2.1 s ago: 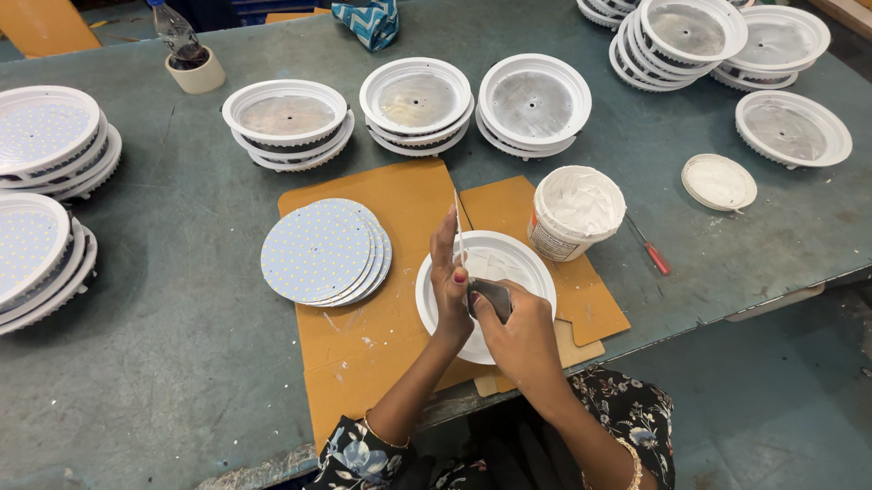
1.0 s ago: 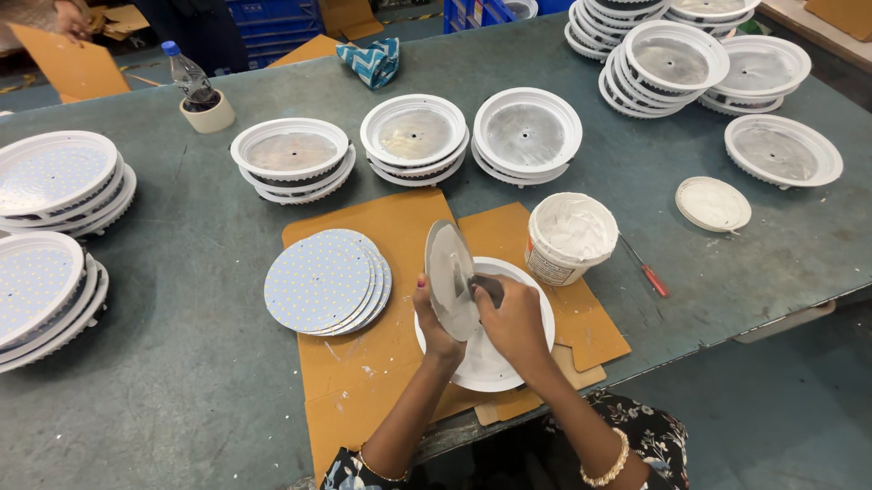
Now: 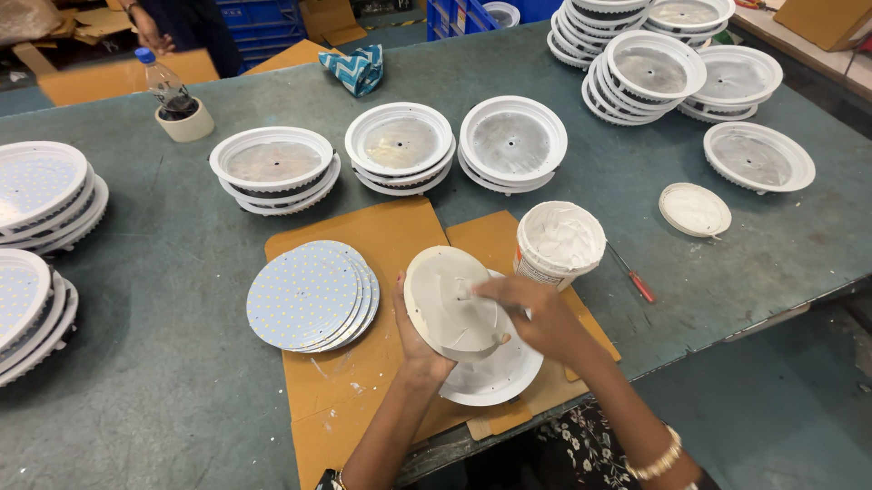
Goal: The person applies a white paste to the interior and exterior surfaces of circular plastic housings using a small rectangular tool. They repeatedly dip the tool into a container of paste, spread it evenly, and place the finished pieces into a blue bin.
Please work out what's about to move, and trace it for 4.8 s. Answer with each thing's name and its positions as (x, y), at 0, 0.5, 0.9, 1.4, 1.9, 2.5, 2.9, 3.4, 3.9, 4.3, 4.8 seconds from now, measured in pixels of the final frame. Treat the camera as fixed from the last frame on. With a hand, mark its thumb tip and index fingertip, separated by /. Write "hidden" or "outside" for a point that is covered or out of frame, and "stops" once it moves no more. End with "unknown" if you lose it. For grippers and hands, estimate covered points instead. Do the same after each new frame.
small metal scraper: (488, 298) (529, 340) (578, 313) (570, 322) (575, 309) (584, 314) (576, 321) (573, 326) (564, 240) (562, 244) (557, 251)
round LED board: (454, 302) (453, 296) (488, 324) (450, 366) outside outside outside hidden hidden hidden hidden
white round housing: (477, 339) (477, 339) (477, 339) (454, 362) outside outside outside hidden hidden hidden hidden
white round housing: (271, 159) (271, 159) (271, 159) (271, 159) (271, 159) (271, 159) (271, 159) (278, 155) (452, 339) (454, 349) (449, 350)
left hand: (397, 280)/(446, 265) (428, 278)/(454, 254) (532, 365)/(508, 300) (405, 369)/(388, 344) outside outside (307, 230)/(245, 203) (297, 191)/(269, 180) (431, 401)/(427, 389) (418, 406)/(416, 374) (454, 321)/(436, 288)
right hand: (509, 310)/(473, 289) (537, 349)/(512, 320) (575, 318)/(574, 303) (568, 330)/(571, 314) (569, 323)/(567, 307) (578, 321)/(580, 308) (574, 326)/(576, 310) (570, 328)/(569, 312) (572, 243)/(555, 238) (580, 251)/(563, 248) (572, 260)/(551, 263)

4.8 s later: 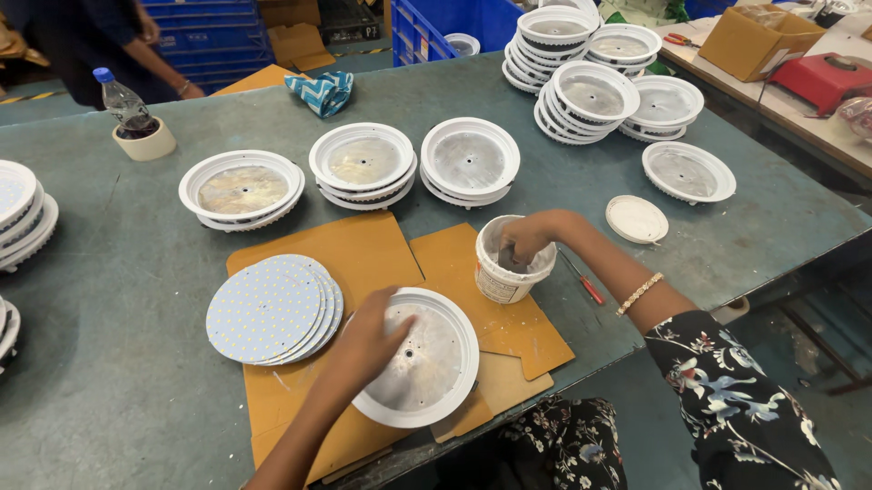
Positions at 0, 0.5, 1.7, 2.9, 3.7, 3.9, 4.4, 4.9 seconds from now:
small metal scraper: (510, 256) (520, 251) (537, 227) (440, 314) (450, 296) (442, 325) (459, 336) (479, 362)
white round housing: (409, 355) (412, 356) (408, 361) (422, 326) (446, 333) (445, 330) (439, 327) (448, 328)
left hand: (410, 323)/(393, 292) (512, 298)/(476, 258) (404, 312)/(382, 300) (382, 309)/(375, 285) (423, 321)/(413, 291) (417, 313)/(410, 291) (403, 298)/(401, 281) (421, 313)/(413, 283)
right hand: (524, 264)/(505, 268) (527, 257)/(517, 257) (547, 229)/(527, 228) (462, 346)/(449, 325) (445, 300)/(441, 287) (441, 335)/(426, 312) (491, 353)/(462, 330) (479, 366)/(468, 348)

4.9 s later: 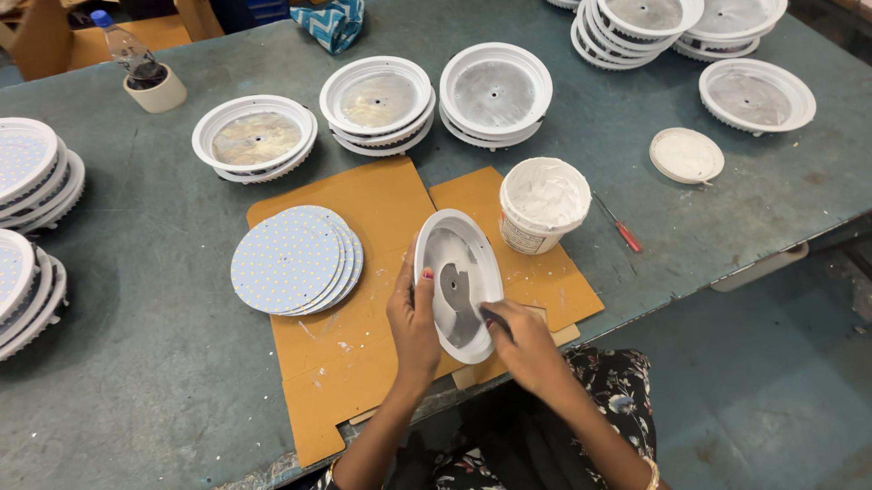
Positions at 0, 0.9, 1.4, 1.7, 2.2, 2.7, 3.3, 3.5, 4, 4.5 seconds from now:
small metal scraper: (492, 318) (488, 300) (486, 255) (468, 300) (498, 278) (506, 257) (503, 259) (482, 245) (502, 249) (466, 330)
white round housing: (458, 286) (467, 293) (472, 295) (472, 291) (476, 292) (476, 292) (479, 299) (483, 303) (482, 295) (481, 284)
left hand: (427, 271)/(419, 239) (431, 286)/(423, 254) (436, 289)/(428, 256) (437, 283)/(431, 251) (440, 284)/(432, 250) (440, 288)/(433, 255) (443, 296)/(437, 262) (447, 302)/(441, 268) (443, 285)/(442, 254) (434, 261)/(442, 238)
right hand: (492, 323)/(481, 304) (501, 313)/(486, 294) (481, 258)/(482, 257) (481, 311)/(459, 289) (496, 282)/(484, 263) (508, 266)/(497, 244) (498, 263)/(498, 266) (476, 249)/(478, 251) (498, 252)/(495, 243) (494, 343)/(458, 321)

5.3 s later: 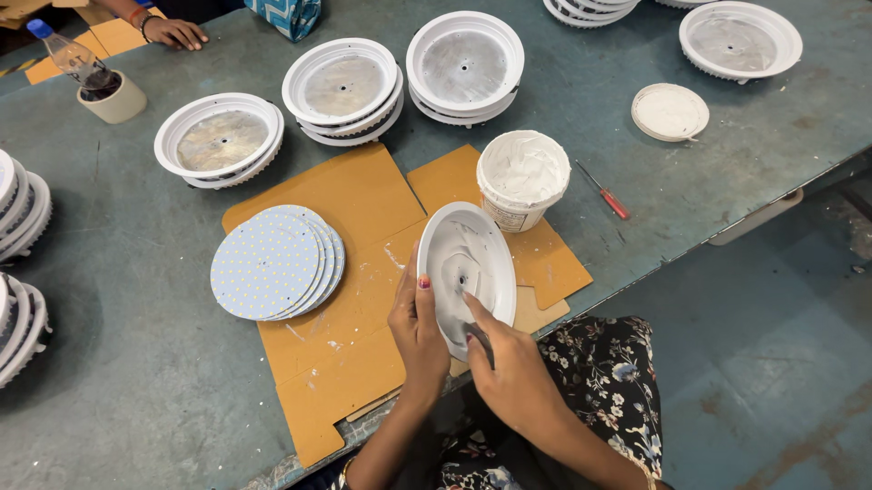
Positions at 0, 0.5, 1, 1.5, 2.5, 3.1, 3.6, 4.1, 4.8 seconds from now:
small metal scraper: (478, 340) (487, 314) (476, 249) (475, 275) (459, 259) (489, 213) (507, 186) (514, 167) (510, 167)
white round housing: (466, 280) (467, 285) (471, 289) (475, 286) (468, 286) (452, 280) (436, 293) stops
round LED board: (266, 264) (266, 264) (266, 264) (266, 264) (266, 264) (266, 264) (266, 264) (256, 270) (252, 277)
left hand: (422, 279)/(420, 248) (416, 280)/(418, 250) (420, 281)/(422, 250) (420, 279)/(422, 251) (416, 284)/(415, 256) (383, 260)/(388, 241) (336, 238)/(246, 205) (322, 255)/(257, 222) (271, 254)/(194, 230)
right hand: (472, 342)/(467, 299) (494, 323)/(478, 301) (493, 266)/(473, 235) (481, 281)/(467, 259) (453, 269)/(445, 249) (539, 259)/(509, 234) (523, 203)/(506, 189) (517, 175)/(501, 158) (512, 176)/(506, 144)

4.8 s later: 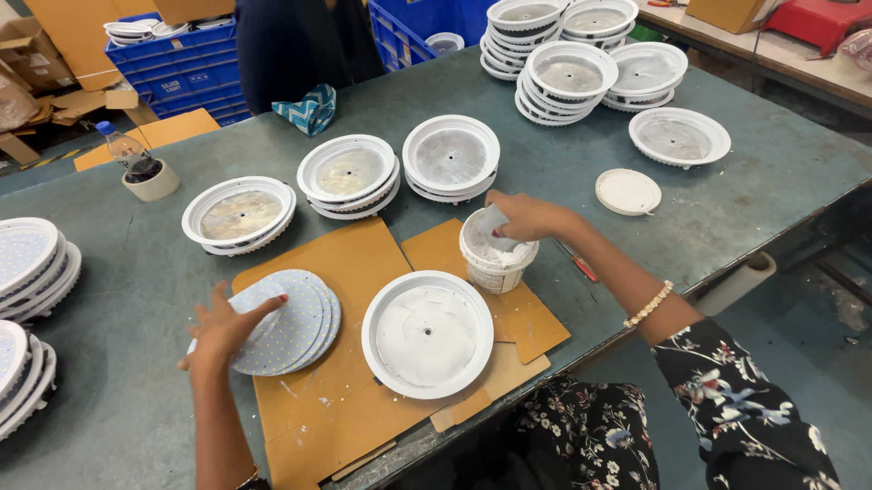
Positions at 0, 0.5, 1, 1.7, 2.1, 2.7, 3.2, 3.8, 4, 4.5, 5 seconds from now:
small metal scraper: (496, 227) (475, 242) (392, 281) (422, 324) (410, 267) (404, 285) (409, 371) (440, 337) (450, 329) (452, 344) (453, 304)
round LED board: (266, 325) (337, 319) (391, 315) (383, 322) (390, 317) (398, 318) (390, 318) (384, 323) (390, 321) (406, 301) (402, 308)
left hand: (285, 304)/(220, 283) (286, 317)/(340, 288) (332, 314)/(383, 286) (330, 320)/(378, 286) (338, 318)/(388, 287) (360, 315)/(392, 295) (348, 310)/(392, 291) (330, 305)/(377, 283) (338, 314)/(380, 289) (415, 326)/(405, 268) (398, 330)/(395, 273)
right hand: (497, 235)/(492, 209) (483, 238)/(485, 225) (408, 320)/(386, 277) (429, 333)/(409, 308) (419, 273)/(396, 250) (416, 292)/(398, 273) (419, 370)/(389, 348) (456, 342)/(422, 318) (457, 336)/(438, 317) (440, 342)/(441, 337) (441, 304)/(444, 303)

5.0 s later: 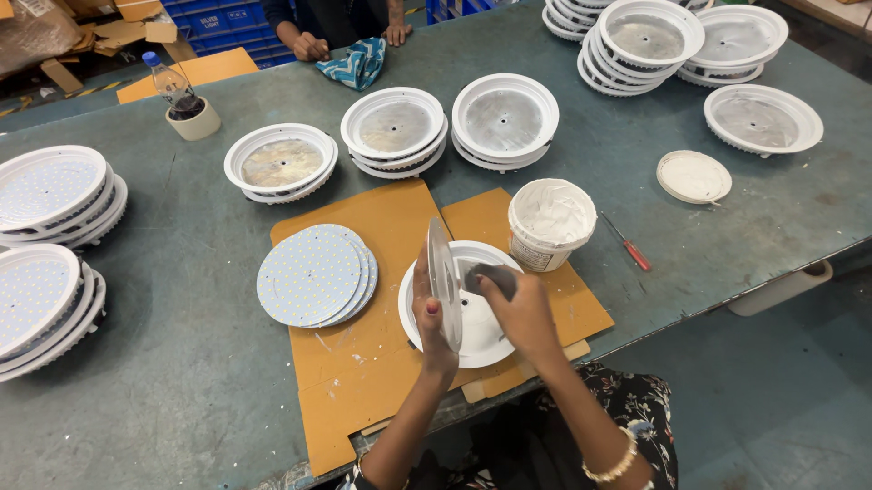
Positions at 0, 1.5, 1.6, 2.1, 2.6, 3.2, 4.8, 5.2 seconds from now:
small metal scraper: (489, 282) (485, 311) (485, 310) (453, 288) (480, 280) (555, 287) (575, 290) (577, 291)
white round housing: (465, 304) (465, 304) (465, 304) (465, 304) (465, 304) (465, 304) (55, 427) (54, 417)
round LED board: (444, 284) (445, 281) (446, 277) (449, 288) (445, 299) (456, 292) (56, 426) (52, 420)
left hand: (434, 305)/(432, 242) (430, 298)/(435, 249) (432, 295)/(435, 246) (408, 290)/(440, 270) (384, 289)/(425, 261) (502, 328)/(481, 267) (75, 436)/(57, 457) (229, 174)/(221, 191)
right hand: (476, 280)/(479, 279) (471, 310)/(473, 300) (469, 309)/(468, 301) (472, 299)/(446, 272) (498, 297)/(473, 266) (549, 291)/(545, 271) (570, 292)/(570, 277) (571, 295)/(574, 281)

